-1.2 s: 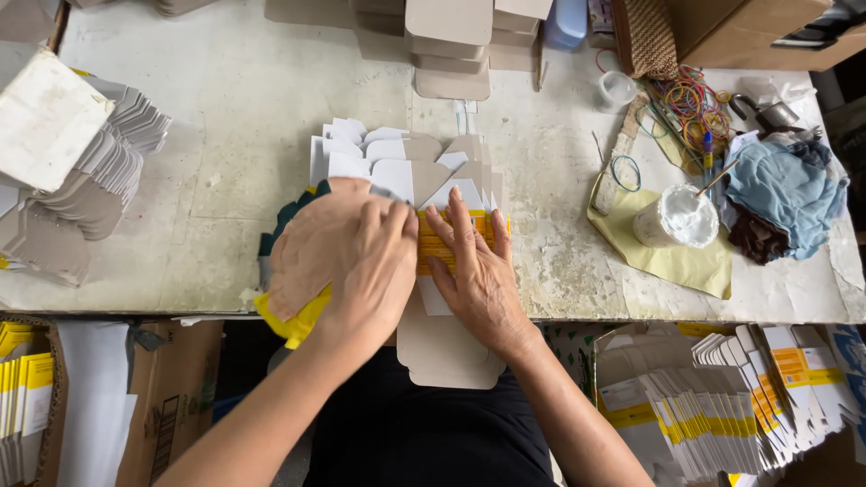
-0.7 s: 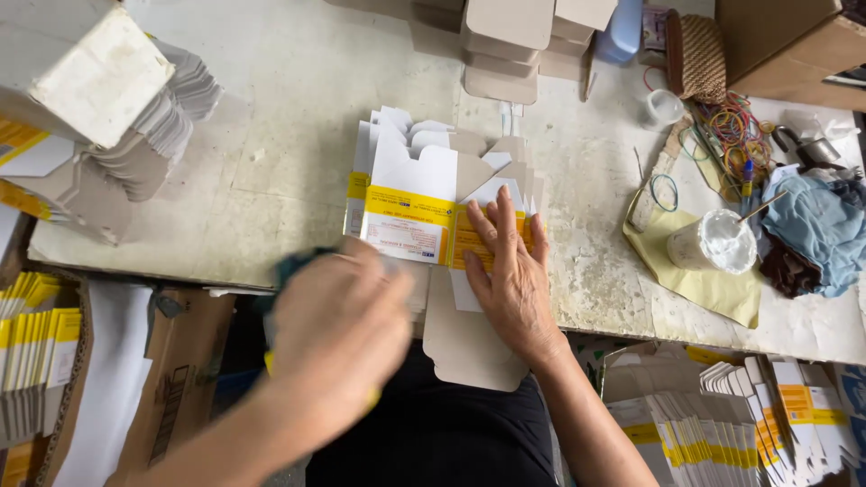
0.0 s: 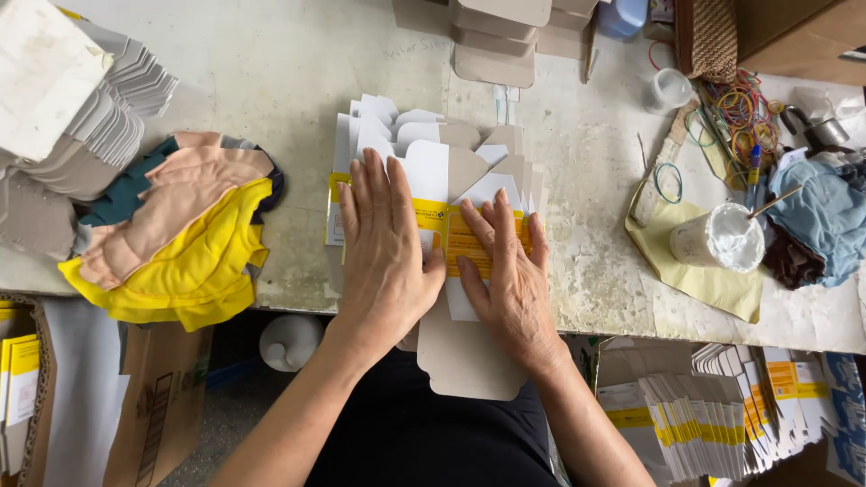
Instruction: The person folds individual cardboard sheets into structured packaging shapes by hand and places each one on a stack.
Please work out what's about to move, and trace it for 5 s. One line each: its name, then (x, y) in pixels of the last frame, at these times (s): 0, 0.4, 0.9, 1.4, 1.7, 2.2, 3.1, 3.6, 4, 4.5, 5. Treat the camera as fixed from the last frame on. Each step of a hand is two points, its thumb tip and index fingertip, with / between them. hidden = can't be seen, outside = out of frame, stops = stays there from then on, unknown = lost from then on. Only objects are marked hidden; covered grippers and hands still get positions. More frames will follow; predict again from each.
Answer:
cardboard box blank with yellow and white print: (503, 8) (503, 8) (503, 8) (503, 8) outside (419, 82) (445, 230) stops
left hand: (433, 246)/(387, 162) (438, 204)/(394, 120) (298, 182)/(291, 182) (466, 276)/(462, 229) (464, 278)/(460, 228) (466, 274)/(460, 229) (395, 255)/(380, 192) (429, 278)/(414, 217) stops
right hand: (465, 258)/(501, 196) (468, 258)/(501, 193) (467, 257)/(506, 192) (492, 150)/(583, 43) (499, 29)/outside (569, 217)/(561, 139) (453, 274)/(497, 197) (463, 260)/(527, 177) (484, 227)/(478, 203) (476, 226)/(461, 205) (487, 248)/(461, 231)

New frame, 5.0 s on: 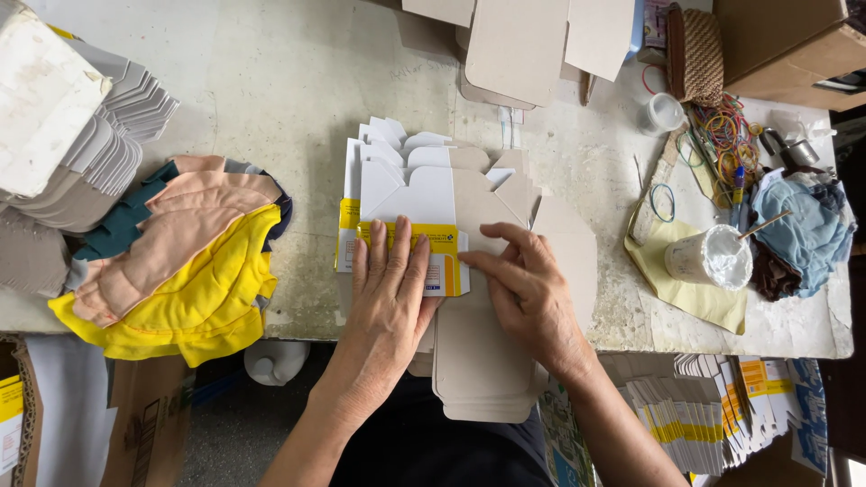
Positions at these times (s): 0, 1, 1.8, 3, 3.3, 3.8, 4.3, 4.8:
left hand: (439, 299)/(422, 239) (440, 301)/(422, 245) (440, 304)/(424, 240) (440, 301)/(426, 239) (440, 298)/(424, 237) (440, 299)/(424, 240) (441, 299)/(424, 241) (349, 253)/(339, 197)
right hand: (493, 272)/(468, 256) (522, 275)/(590, 213) (479, 273)/(517, 210) (474, 284)/(521, 211) (488, 351)/(500, 258) (483, 351)/(483, 263) (469, 284)/(475, 227) (471, 281)/(503, 214)

